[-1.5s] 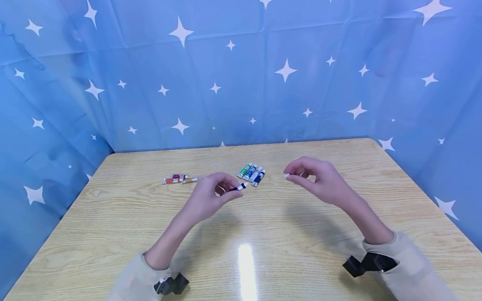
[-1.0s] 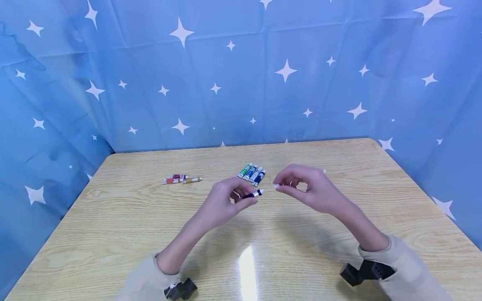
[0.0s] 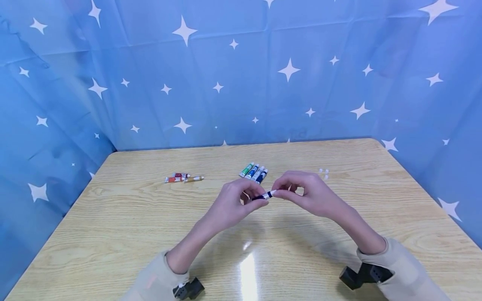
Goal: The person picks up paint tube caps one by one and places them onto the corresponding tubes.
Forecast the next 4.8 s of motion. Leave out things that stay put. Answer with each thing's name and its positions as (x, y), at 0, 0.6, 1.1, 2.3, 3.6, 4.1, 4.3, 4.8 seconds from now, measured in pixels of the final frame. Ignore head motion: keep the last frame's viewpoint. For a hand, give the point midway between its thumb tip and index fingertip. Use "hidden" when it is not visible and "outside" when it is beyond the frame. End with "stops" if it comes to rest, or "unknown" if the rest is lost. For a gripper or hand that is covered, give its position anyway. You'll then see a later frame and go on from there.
dark purple paint tube: (262, 196) (264, 197) (262, 194) (263, 196) (261, 177) (255, 166) (250, 163) (243, 164)
small white tube cap: (274, 192) (276, 194) (274, 190) (275, 192) (275, 173) (264, 159) (261, 156) (251, 158)
left hand: (272, 200) (274, 201) (272, 198) (274, 201) (271, 180) (262, 169) (258, 166) (248, 167)
right hand: (281, 194) (284, 196) (281, 190) (280, 194) (292, 175) (299, 169) (302, 167) (306, 166)

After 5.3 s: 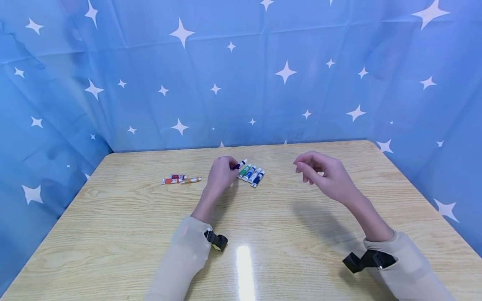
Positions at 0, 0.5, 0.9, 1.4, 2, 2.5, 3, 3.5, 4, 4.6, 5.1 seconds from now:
yellow ochre paint tube: (191, 180) (191, 180) (191, 180) (191, 180) (191, 180) (191, 180) (195, 182) (191, 184) (193, 186) (201, 187) (211, 185)
left hand: (244, 168) (241, 171) (243, 168) (239, 170) (222, 172) (210, 175) (201, 181) (197, 185) (197, 188) (206, 189) (217, 189)
right hand: (304, 166) (306, 165) (307, 164) (315, 160) (320, 160) (322, 167) (325, 175) (326, 178) (327, 179) (324, 172) (313, 168)

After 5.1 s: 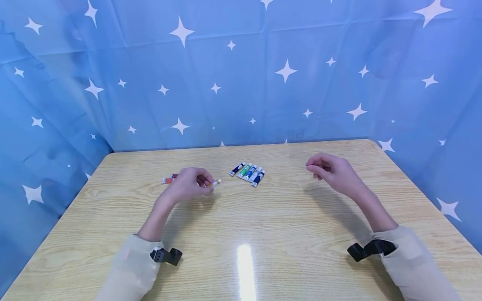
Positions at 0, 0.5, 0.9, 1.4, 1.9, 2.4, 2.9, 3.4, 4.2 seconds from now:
yellow ochre paint tube: (212, 185) (226, 188) (239, 194) (250, 200) (255, 201) (256, 201) (259, 203) (258, 198) (261, 199)
small white tube cap: hidden hidden (278, 184) (270, 192) (267, 197) (268, 197) (272, 198) (269, 193) (272, 194)
left hand: (217, 189) (233, 192) (244, 198) (256, 205) (260, 207) (263, 207) (266, 208) (264, 204) (268, 204)
right hand: (314, 168) (299, 175) (286, 186) (276, 194) (275, 198) (276, 198) (281, 199) (277, 195) (278, 193)

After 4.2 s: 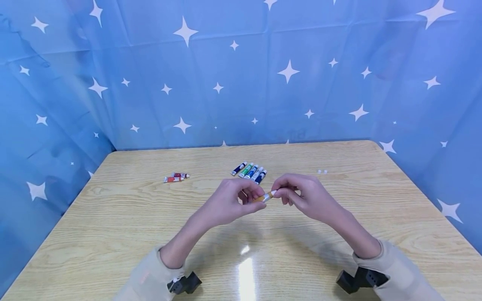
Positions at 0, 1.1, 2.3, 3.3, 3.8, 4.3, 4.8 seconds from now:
yellow ochre paint tube: (264, 198) (263, 191) (246, 167) (231, 168) stops
small white tube cap: (274, 193) (275, 186) (256, 162) (237, 162) stops
left hand: (270, 203) (270, 195) (251, 171) (235, 171) (235, 169) (218, 170) (202, 171)
right hand: (280, 193) (283, 186) (291, 174) (298, 169) (302, 167) (308, 162) (320, 156)

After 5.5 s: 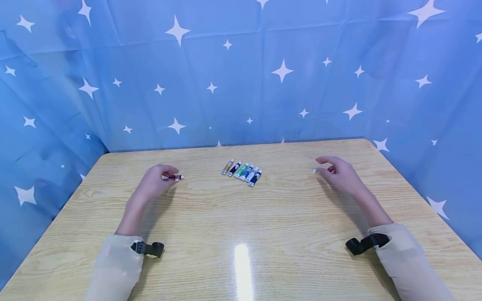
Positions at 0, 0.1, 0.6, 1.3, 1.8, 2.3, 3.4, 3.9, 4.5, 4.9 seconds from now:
orange-red paint tube: (169, 179) (170, 180) (171, 183) (171, 188) (180, 183) (193, 181) (226, 186) (241, 191) (250, 196) (250, 198)
small white tube cap: hidden hidden hidden hidden hidden hidden (284, 174) (274, 182) (266, 192) (264, 193)
left hand: (182, 177) (182, 178) (180, 182) (179, 187) (189, 182) (202, 181) (236, 189) (252, 194) (260, 199) (262, 201)
right hand: (324, 165) (325, 166) (326, 171) (327, 175) (326, 170) (316, 168) (292, 175) (282, 184) (273, 193) (271, 194)

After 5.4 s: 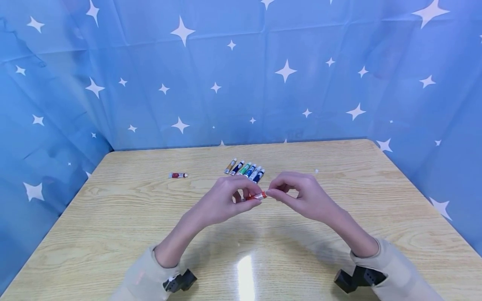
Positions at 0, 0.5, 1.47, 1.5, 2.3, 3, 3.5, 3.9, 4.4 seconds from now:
orange-red paint tube: (255, 197) (258, 198) (257, 197) (257, 197) (260, 197) (253, 181) (240, 169) (234, 167) (236, 166)
small white tube cap: (268, 194) (272, 195) (270, 192) (270, 192) (272, 192) (266, 176) (250, 163) (242, 160) (242, 159)
left hand: (267, 201) (269, 202) (268, 200) (268, 200) (271, 199) (259, 184) (247, 172) (241, 170) (242, 169)
right hand: (274, 194) (281, 194) (275, 195) (275, 195) (278, 196) (286, 182) (294, 173) (299, 169) (307, 163)

